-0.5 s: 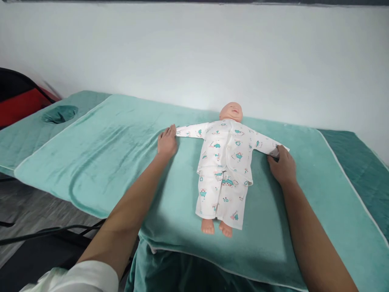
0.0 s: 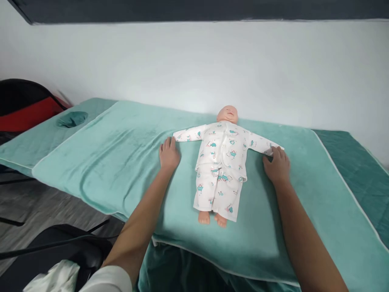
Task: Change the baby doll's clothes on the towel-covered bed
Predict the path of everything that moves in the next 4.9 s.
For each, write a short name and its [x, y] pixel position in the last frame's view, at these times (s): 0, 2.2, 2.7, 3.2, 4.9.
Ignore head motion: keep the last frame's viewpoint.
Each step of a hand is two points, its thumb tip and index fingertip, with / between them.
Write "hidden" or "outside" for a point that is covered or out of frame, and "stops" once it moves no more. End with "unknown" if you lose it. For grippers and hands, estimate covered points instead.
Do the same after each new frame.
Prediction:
cream baby garment with pale green print: [53, 278] outside [80, 269] [161, 212] [300, 200]
left hand: [174, 148]/[173, 137] [65, 278]/[43, 288] unknown
right hand: [264, 157]/[271, 147] [267, 231]/[263, 225] [268, 237]/[265, 228] [186, 268]/[206, 189] unknown

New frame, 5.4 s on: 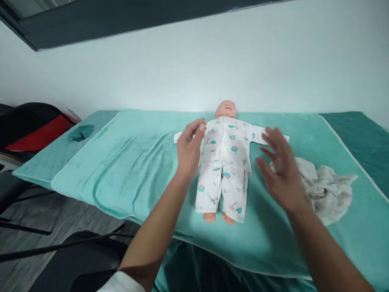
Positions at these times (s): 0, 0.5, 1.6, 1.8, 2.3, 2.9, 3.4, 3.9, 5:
left hand: [205, 126]/[206, 121] [222, 117]/[227, 117] [220, 119]/[226, 116] [221, 119]/[227, 117] [220, 119]/[227, 118] [222, 120]/[227, 121] [222, 120]/[223, 121] [223, 128]/[223, 129] [224, 132]/[225, 131]
right hand: [254, 159]/[266, 133] [230, 120]/[228, 119] [228, 125]/[223, 118] [228, 126]/[222, 119] [226, 127]/[226, 119] [226, 126]/[224, 114] [227, 125]/[224, 115] [226, 125]/[226, 128] [231, 128]/[225, 132]

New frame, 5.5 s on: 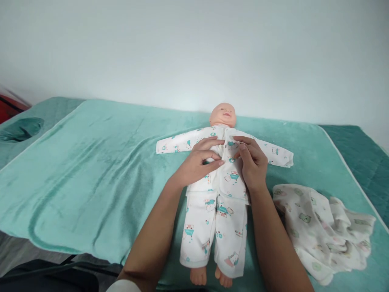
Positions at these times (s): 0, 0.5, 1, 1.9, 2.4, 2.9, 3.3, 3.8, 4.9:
white baby shirt with teal print: [222, 164] [221, 162] [220, 162] [257, 162] [271, 164] [258, 165] [187, 166] stops
left hand: [223, 162]/[220, 167] [221, 170]/[217, 170] [219, 168]/[216, 169] [166, 132]/[167, 134] [200, 135]/[201, 131] [184, 134]/[188, 131] [186, 133]/[190, 131] [185, 133]/[188, 139] [173, 146]/[177, 130]
right hand: [242, 145]/[235, 158] [224, 159]/[223, 169] [222, 164]/[219, 172] [291, 144]/[293, 145] [241, 138]/[237, 132] [253, 136]/[246, 134] [225, 130]/[217, 125] [193, 143]/[194, 141] [192, 141]/[191, 135]

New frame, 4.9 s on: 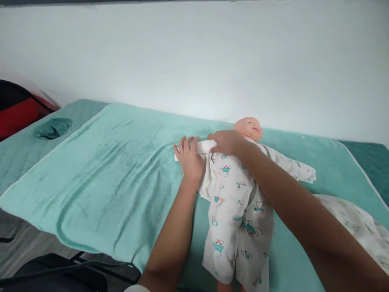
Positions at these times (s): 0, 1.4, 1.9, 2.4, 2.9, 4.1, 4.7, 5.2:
baby doll: [237, 188] [242, 192] [240, 187] [239, 190] [240, 191] [246, 198] stops
white baby shirt with teal print: [206, 172] [271, 182] [269, 179] [266, 175] [265, 174] [281, 178] stops
white baby pants with teal print: [238, 217] [238, 217] [238, 217] [238, 217] [238, 217] [232, 210] [231, 215] [231, 219]
left hand: [193, 153]/[197, 138] [273, 159]/[270, 160] [266, 159]/[266, 156] [262, 149]/[266, 146] [258, 147]/[263, 142] [231, 157]/[225, 150] [219, 159]/[221, 157] [213, 183]/[211, 184]
right hand: [211, 149]/[210, 144] [277, 153]/[273, 151] [282, 155]/[276, 151] [286, 155]/[281, 150] [298, 155]/[302, 148] [243, 159]/[247, 149] [269, 179]/[271, 190] [256, 189]/[260, 193]

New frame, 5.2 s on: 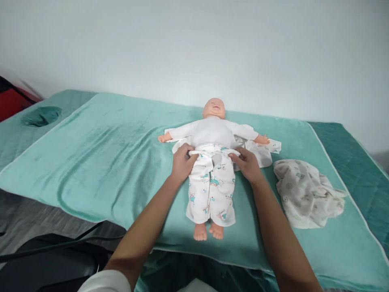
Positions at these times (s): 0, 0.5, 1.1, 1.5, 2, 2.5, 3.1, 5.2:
white baby pants with teal print: [211, 183] [212, 181] [214, 176] [214, 181] [213, 182] [213, 186] [215, 190] outside
left hand: [195, 153]/[193, 154] [205, 157]/[193, 141] [205, 152]/[200, 150] [204, 165]/[199, 163] [200, 161]/[198, 161] [207, 201]/[199, 179] [211, 212]/[209, 182] unknown
right hand: [229, 154]/[234, 160] [226, 161]/[229, 151] [227, 158]/[231, 155] [231, 160]/[235, 162] [222, 182]/[226, 172] [226, 178]/[230, 171] [217, 211]/[224, 194] unknown

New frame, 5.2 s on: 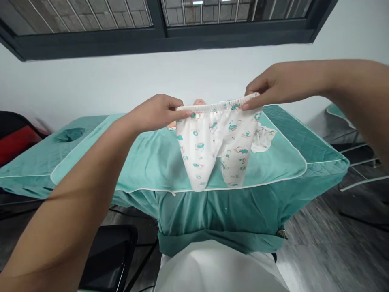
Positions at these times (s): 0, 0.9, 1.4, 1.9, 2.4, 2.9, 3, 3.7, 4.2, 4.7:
baby doll: [199, 103] [199, 103] [195, 115] [169, 110] [137, 113] [135, 119] [133, 118] [141, 119] stops
white baby shirt with teal print: [224, 123] [224, 123] [224, 123] [224, 123] [224, 123] [224, 123] [224, 123] [195, 130] [212, 106] [230, 118]
white baby pants with teal print: [217, 140] [177, 155] [177, 155] [177, 155] [177, 155] [177, 155] [177, 155] [180, 157] [193, 120] [209, 115]
left hand: [190, 111]/[178, 115] [172, 140]/[167, 133] [196, 120]/[198, 123] [167, 111]/[171, 117] [138, 115]/[140, 121] [130, 121]/[133, 127] [130, 122]/[132, 129] [181, 142]/[176, 143] [191, 122]/[186, 125] [210, 111]/[202, 99]

